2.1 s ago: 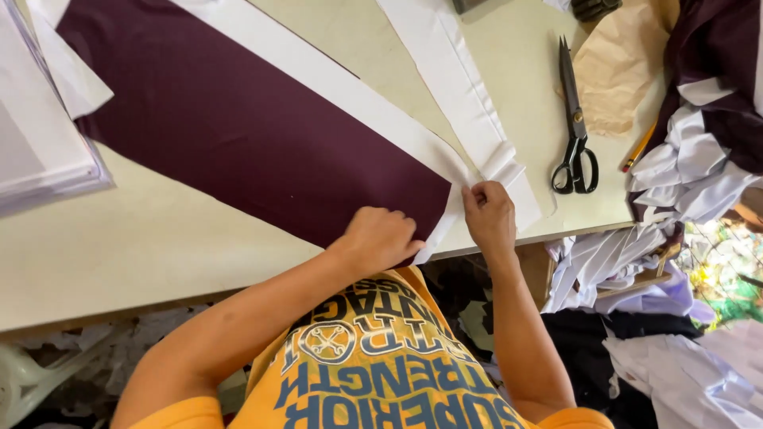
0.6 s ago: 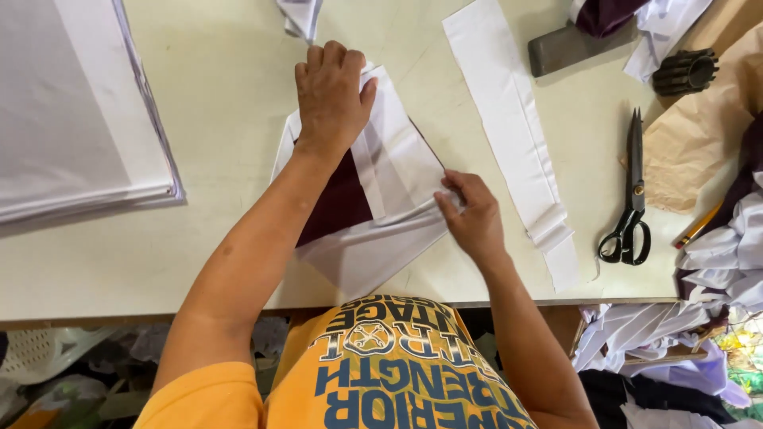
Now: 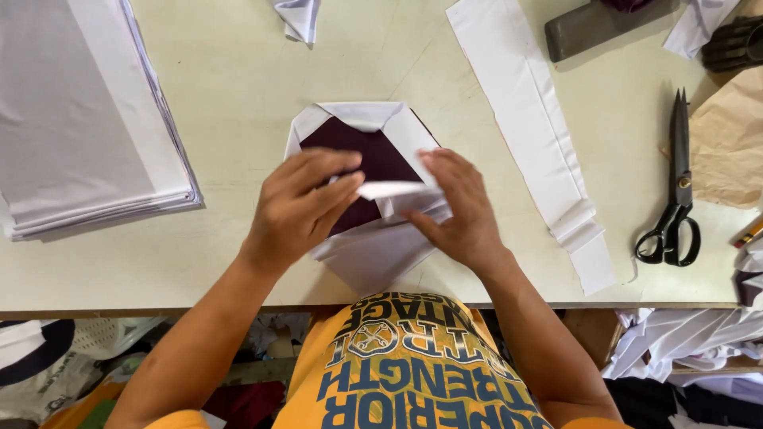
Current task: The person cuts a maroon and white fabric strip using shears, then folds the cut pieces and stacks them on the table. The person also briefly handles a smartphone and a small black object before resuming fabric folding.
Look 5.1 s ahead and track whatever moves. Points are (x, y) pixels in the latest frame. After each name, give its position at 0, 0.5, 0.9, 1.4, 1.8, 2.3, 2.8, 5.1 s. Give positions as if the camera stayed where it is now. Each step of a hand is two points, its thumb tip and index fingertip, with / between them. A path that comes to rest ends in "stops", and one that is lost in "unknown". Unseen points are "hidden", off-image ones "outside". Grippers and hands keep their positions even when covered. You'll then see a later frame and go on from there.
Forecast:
maroon and white fabric panel: (364, 197) (378, 175) (382, 172) (391, 176) (394, 172) (394, 180) (468, 278) outside
left hand: (358, 184)/(365, 179) (354, 92)/(347, 97) (292, 139)/(292, 143) (361, 70)/(357, 72) (369, 66)/(366, 69) (362, 68)/(365, 71) (207, 171)/(203, 175) (97, 70)/(75, 44)
right hand: (403, 208)/(422, 165) (420, 205)/(422, 200) (443, 238)/(445, 231) (465, 218)/(472, 211) (471, 221)/(474, 216) (476, 231)/(483, 224) (634, 254)/(693, 247) (173, 189)/(187, 181)

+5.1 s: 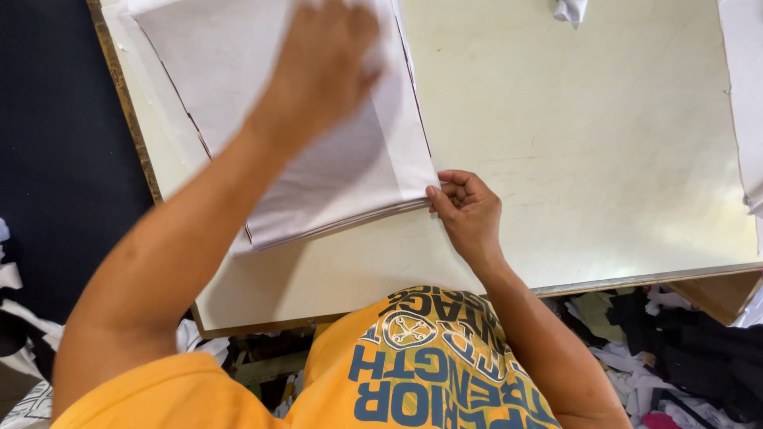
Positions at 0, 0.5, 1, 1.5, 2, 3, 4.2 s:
maroon and white fabric panel: (304, 137) (297, 103) (301, 105) (303, 107) (279, 93) (284, 133) (284, 133)
maroon and white fabric panel: (570, 10) (570, 10) (570, 10) (570, 10) (570, 10) (533, 105) outside
crumpled maroon and white fabric piece: hidden hidden hidden hidden hidden (457, 150) (516, 74)
left hand: (376, 67)/(370, 40) (309, 222)/(308, 219) (302, 232)/(304, 227) (303, 239)/(309, 232) (300, 245)/(310, 233) (397, 286)/(398, 263) outside
right hand: (430, 189)/(437, 180) (430, 178)/(436, 168) (430, 197)/(418, 191) (423, 209)/(422, 203) (427, 208)/(429, 207) (555, 212)/(560, 195) outside

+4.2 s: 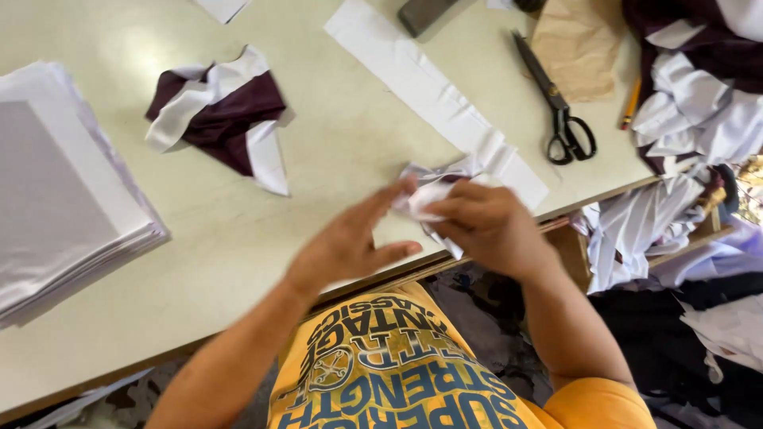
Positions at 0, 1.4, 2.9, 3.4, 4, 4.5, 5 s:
maroon and white fabric panel: (444, 200) (117, 112) (396, 204) (310, 232) (340, 230) (318, 228) (354, 201)
crumpled maroon and white fabric piece: (221, 113) (221, 113) (221, 113) (221, 113) (238, 118) (209, 99) (209, 99)
long white fabric strip: (432, 98) (432, 98) (432, 98) (432, 98) (432, 98) (491, 70) (505, 82)
left hand: (422, 251)/(417, 181) outside (270, 275)/(282, 259) (223, 310)/(198, 296) (262, 177)/(247, 149) (180, 294)/(176, 279) (257, 215)/(236, 194)
right hand: (429, 224)/(422, 212) (366, 92)/(371, 94) (446, 262)/(432, 263) (370, 268)/(355, 248) (422, 155)/(429, 151) (459, 104)/(457, 103) (525, 152)/(534, 151)

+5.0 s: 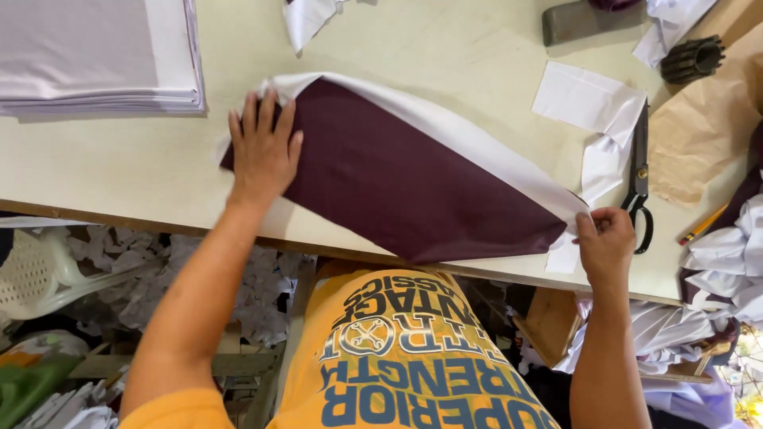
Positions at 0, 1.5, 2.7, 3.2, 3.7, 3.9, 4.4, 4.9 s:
maroon and white fabric panel: (399, 173) (428, 159) (423, 122) (425, 123) (419, 131) (409, 133) (422, 137) (429, 128)
left hand: (299, 134)/(291, 103) (499, 240)/(493, 217) (390, 34)/(392, 40) (406, 55)/(407, 51) (362, 157)/(362, 137) (298, 131)/(293, 108) (440, 43)/(437, 41) (443, 34)/(440, 34)
right hand: (583, 215)/(591, 218) (578, 264)/(576, 256) (510, 141)/(517, 145) (512, 149)/(519, 154) (497, 179)/(505, 188) (480, 199)/(488, 206) (490, 203)/(493, 201) (492, 200)/(500, 203)

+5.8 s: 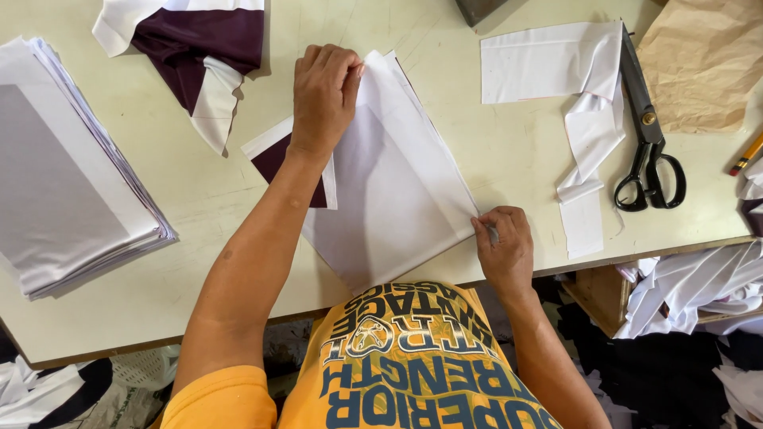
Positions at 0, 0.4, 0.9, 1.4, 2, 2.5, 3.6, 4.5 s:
maroon and white fabric panel: (379, 174) (390, 167) (397, 154) (402, 145) (405, 146) (406, 160) (408, 332) (431, 341)
left hand: (355, 64)/(355, 74) (376, 44)/(373, 56) (389, 29)/(383, 43) (401, 19)/(396, 28) (417, 33)/outside (400, 41)/(399, 43) (224, 306)/(218, 302) (258, 320)/(225, 317)
right hand: (475, 221)/(483, 220) (485, 220)/(490, 218) (487, 212)/(494, 214) (485, 210)/(493, 199) (492, 212)/(500, 200) (498, 217)/(503, 220) (602, 341)/(633, 349) (613, 353)/(636, 357)

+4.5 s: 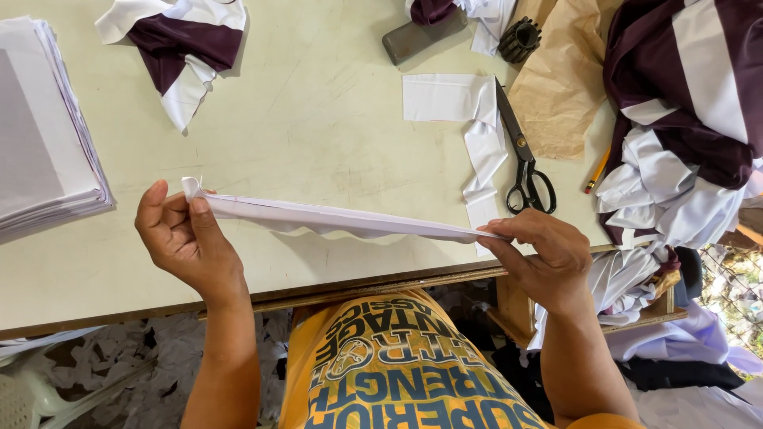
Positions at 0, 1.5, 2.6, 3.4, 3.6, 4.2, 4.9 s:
maroon and white fabric panel: (340, 219) outside outside outside outside outside outside
left hand: (192, 199)/(162, 188) outside outside outside outside outside (30, 218)/(35, 199)
right hand: (480, 237)/(491, 229) outside (73, 167)/(94, 158) (93, 183)/(96, 167) (90, 195)/(85, 175) (92, 195)/(92, 194) (66, 203)/(56, 201)

